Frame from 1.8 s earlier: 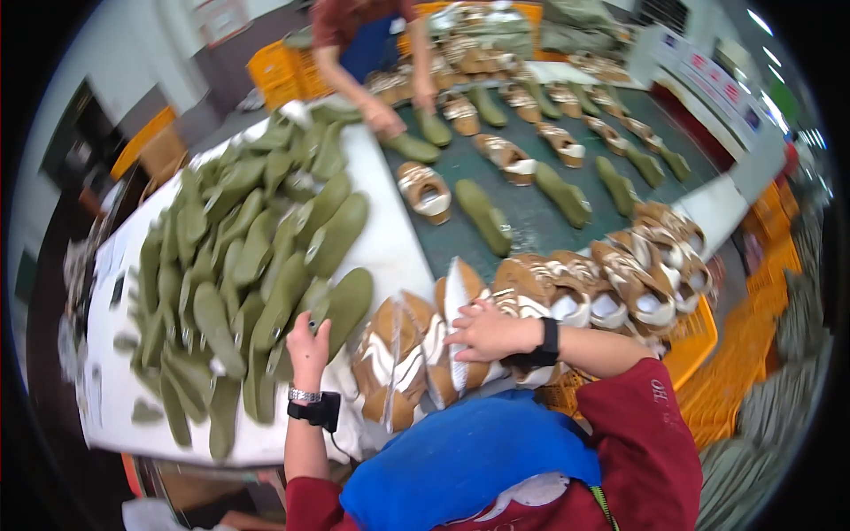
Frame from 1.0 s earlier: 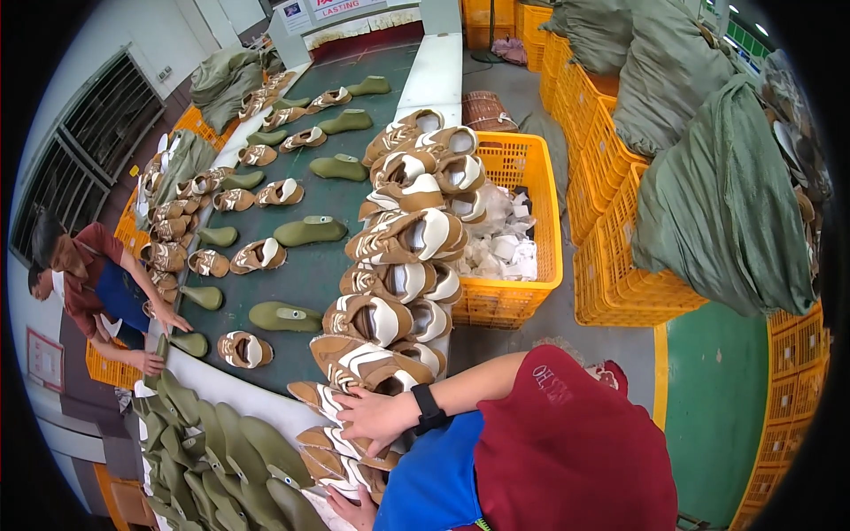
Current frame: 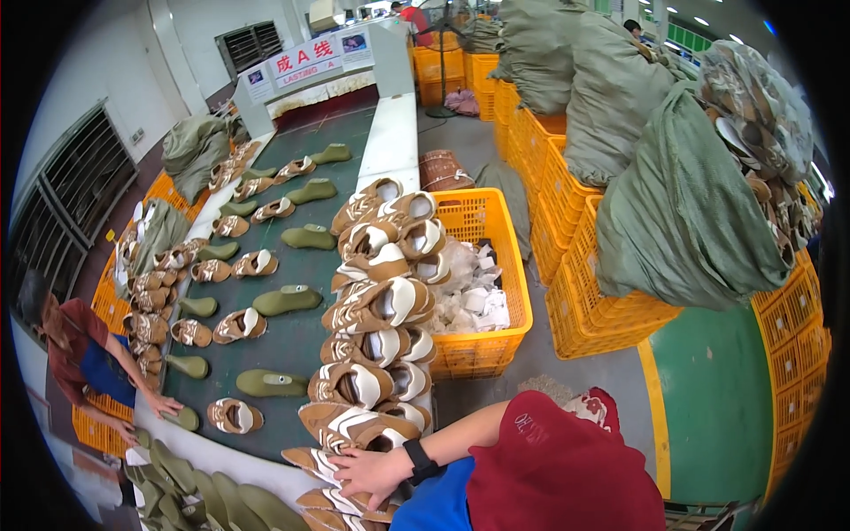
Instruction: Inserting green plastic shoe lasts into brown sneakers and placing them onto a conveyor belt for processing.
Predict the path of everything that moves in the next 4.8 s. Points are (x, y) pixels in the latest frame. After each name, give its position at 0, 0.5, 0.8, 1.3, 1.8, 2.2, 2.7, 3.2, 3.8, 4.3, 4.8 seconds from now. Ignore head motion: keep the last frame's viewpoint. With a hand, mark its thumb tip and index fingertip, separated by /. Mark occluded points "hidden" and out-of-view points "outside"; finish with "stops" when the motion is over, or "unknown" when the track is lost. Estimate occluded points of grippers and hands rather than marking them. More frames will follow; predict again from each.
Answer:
brown sneaker with white stripes: (323, 467) (323, 467) (323, 467) (333, 473) (332, 485) (305, 473) (265, 499) (313, 530) outside outside outside
green plastic shoe last: (272, 511) (272, 511) (272, 511) (272, 511) (272, 511) (272, 511) (272, 511) (272, 511) (272, 511) (272, 511) (269, 490)
brown sneaker with white stripes: (235, 416) (235, 416) (235, 416) (235, 416) (235, 416) (235, 416) (235, 416) (235, 416) (239, 389) (242, 382) (242, 382)
right hand: (377, 508)/(347, 495) (381, 506)/(349, 493) (376, 500)/(343, 483) (370, 488)/(351, 473) (372, 499)/(341, 493) (324, 461)/(300, 457) (300, 508)/(282, 509) (263, 483)/(259, 485) (257, 398)/(259, 397) (270, 503)/(268, 501) (270, 502)/(275, 497)

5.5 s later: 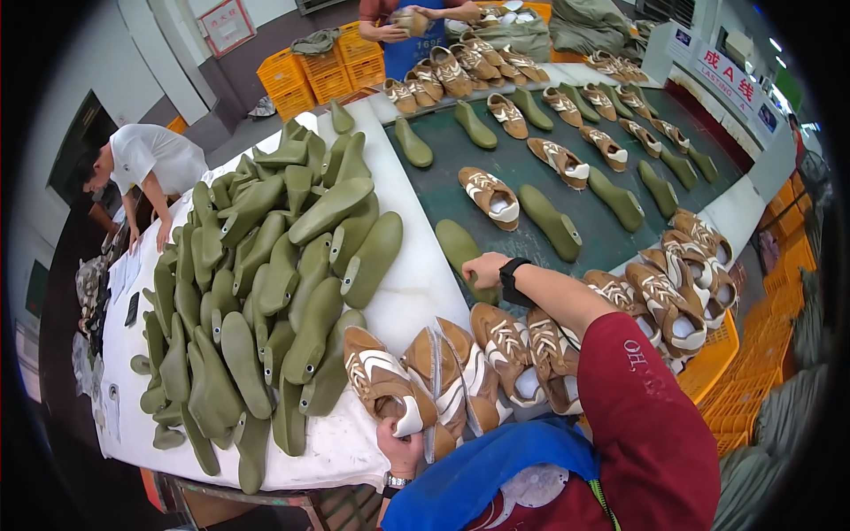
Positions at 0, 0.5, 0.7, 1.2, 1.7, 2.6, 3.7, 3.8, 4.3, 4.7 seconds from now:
brown sneaker with white stripes: (386, 382) (384, 378) (380, 377) (381, 377) (495, 355) stops
green plastic shoe last: (464, 258) (472, 260) (499, 254) stops
left hand: (416, 426)/(396, 419) (409, 421)/(390, 407) (404, 418)/(386, 402) (388, 414)/(371, 394) (490, 428)/(487, 401) (462, 397)/(441, 377) (406, 406)/(409, 386) (408, 394)/(408, 372) (432, 354)/(423, 334) (422, 409)/(404, 391)
right hand: (483, 283)/(473, 276) (480, 277)/(464, 256) (528, 351)/(500, 329) (585, 425)/(567, 409) (593, 385)/(583, 373) (710, 300)/(710, 292) (712, 266)/(706, 258) (714, 242)/(713, 229) (719, 264)/(718, 261) (727, 259)/(730, 248)

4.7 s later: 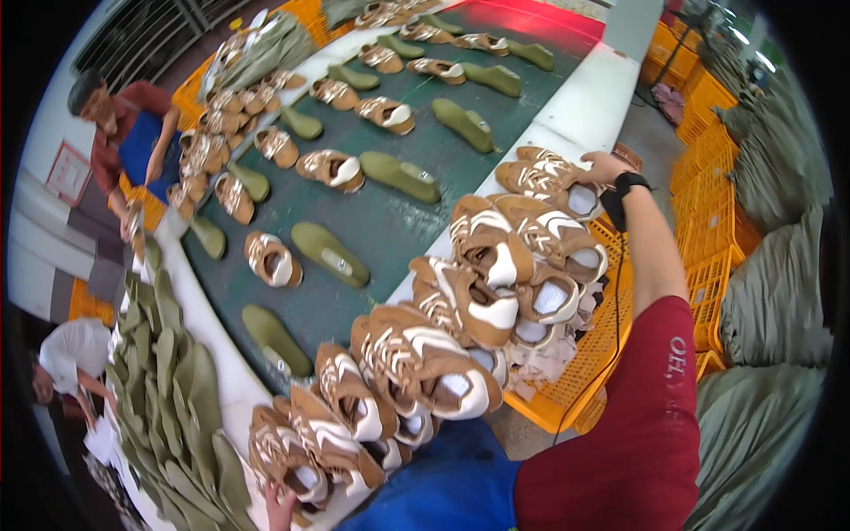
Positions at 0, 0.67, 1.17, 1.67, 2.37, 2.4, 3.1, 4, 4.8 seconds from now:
brown sneaker with white stripes: (288, 455) (288, 455) (288, 455) (288, 455) (288, 455) (288, 455) (288, 455) (272, 458) outside
brown sneaker with white stripes: (547, 187) (499, 241) (504, 238) (534, 239) hidden hidden hidden hidden hidden
brown sneaker with white stripes: (558, 165) (545, 188) stops
left hand: (289, 489)/(277, 477) (297, 487)/(283, 473) (299, 495)/(282, 481) (284, 492)/(271, 481) (286, 492)/(268, 483) (291, 491)/(269, 482) (302, 494)/(275, 484) (295, 485)/(270, 474) outside
right hand: (580, 183)/(583, 161) (516, 242)/(513, 231) (529, 232)/(525, 226) (592, 245)/(584, 236) (249, 424)/(233, 406) (220, 441)/(205, 425) (267, 333)/(269, 323) (297, 478)/(290, 463) (276, 528)/(265, 512)

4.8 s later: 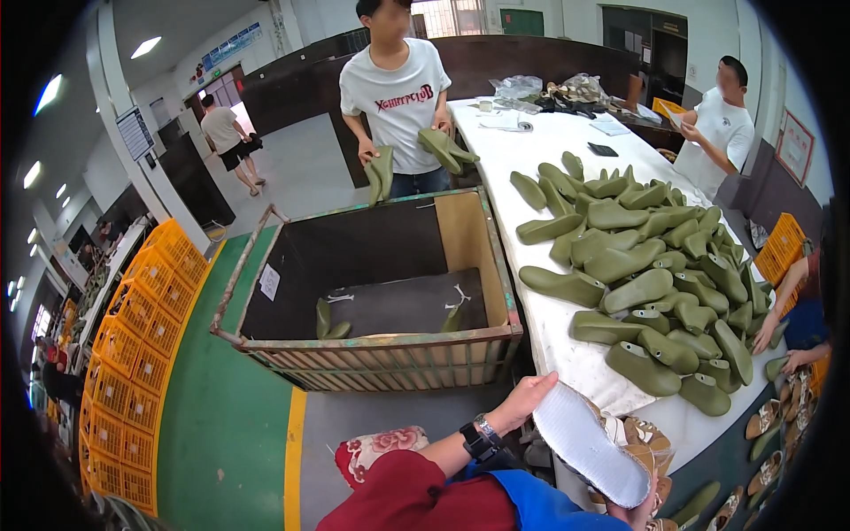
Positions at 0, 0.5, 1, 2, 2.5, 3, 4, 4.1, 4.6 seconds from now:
brown sneaker with white stripes: (592, 445) (612, 404) (630, 411) (715, 505) (725, 470) (727, 479) stops
green plastic shoe last: (705, 394) (705, 394) (705, 394) (705, 394) (705, 394) (712, 400) (696, 475) stops
left hand: (556, 376)/(565, 393) (589, 412)/(595, 402) (626, 378)/(643, 394) (620, 463)/(646, 434) (606, 469)/(632, 439) (612, 471)/(637, 440) stops
right hand: (636, 484)/(644, 465) (597, 482)/(611, 464) (595, 483)/(617, 471) (711, 520)/(723, 514) (713, 489)/(722, 481) (693, 388)/(699, 380) (671, 490)/(673, 485) stops

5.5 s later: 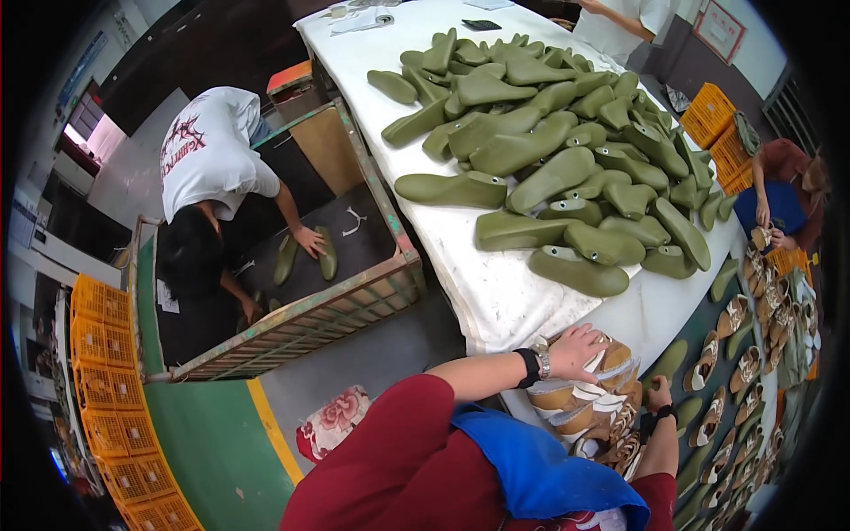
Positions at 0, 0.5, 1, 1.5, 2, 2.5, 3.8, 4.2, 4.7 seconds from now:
brown sneaker with white stripes: (627, 464) (627, 464) (627, 464) (627, 464) (646, 443) (605, 444) (622, 448) (617, 451) (632, 460)
green plastic shoe last: (665, 368) (668, 385) stops
brown sneaker with white stripes: (571, 385) (571, 385) (571, 385) (571, 385) (571, 385) (571, 385) (569, 346) (570, 314) (562, 319)
brown sneaker with white stripes: (587, 398) (587, 398) (587, 398) (587, 398) (587, 398) (587, 398) (587, 398) (587, 398) (593, 373)
left hand: (588, 385)/(604, 343) (540, 376)/(560, 337) (470, 272)/(463, 250) (479, 266)/(450, 279) (491, 305)/(471, 272) (606, 377)/(612, 368) (563, 366)/(570, 333) (553, 351)/(563, 328) (546, 404)/(573, 374)
right hand: (650, 391)/(655, 378) (663, 416)/(672, 402) (589, 455)/(607, 441) (567, 493)/(601, 476) (593, 487)/(616, 482) (608, 497)/(611, 470) (619, 484)/(622, 472) (610, 488)/(615, 474) (622, 487)/(626, 473)

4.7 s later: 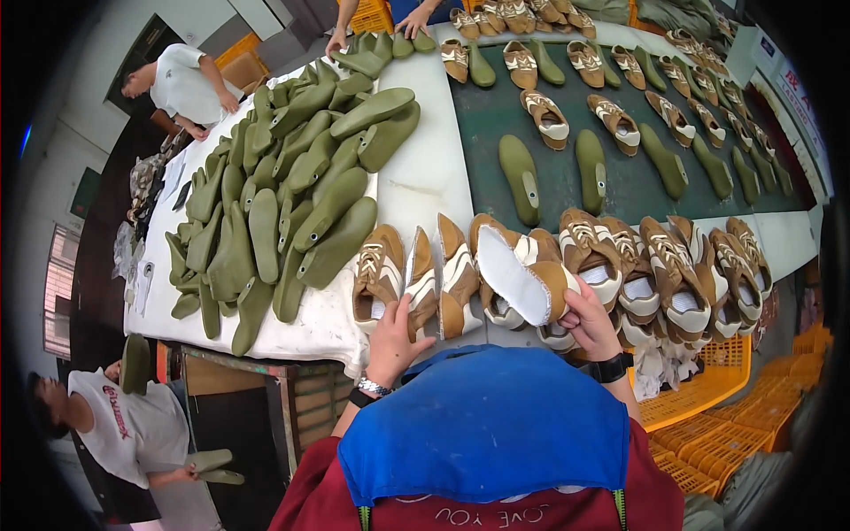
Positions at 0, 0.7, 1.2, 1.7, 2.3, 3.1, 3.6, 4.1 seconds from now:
brown sneaker with white stripes: (523, 275) (524, 281) (514, 285) (499, 287) (540, 274) (492, 133) (485, 120) (485, 120)
brown sneaker with white stripes: (421, 279) (408, 265) stops
left hand: (429, 337)/(408, 301) (418, 310)/(405, 282) (453, 315)/(442, 291) (462, 293)/(444, 294) (442, 299)/(440, 278) (430, 312)/(444, 289) (429, 307)/(436, 286) (401, 296)/(390, 267)
right hand: (566, 292)/(557, 277) (558, 297)/(551, 286) (543, 305)/(541, 296) (530, 322)/(530, 310) (587, 322)/(594, 296) (496, 148)/(496, 145) (484, 178)/(470, 170) (583, 273)/(582, 253)

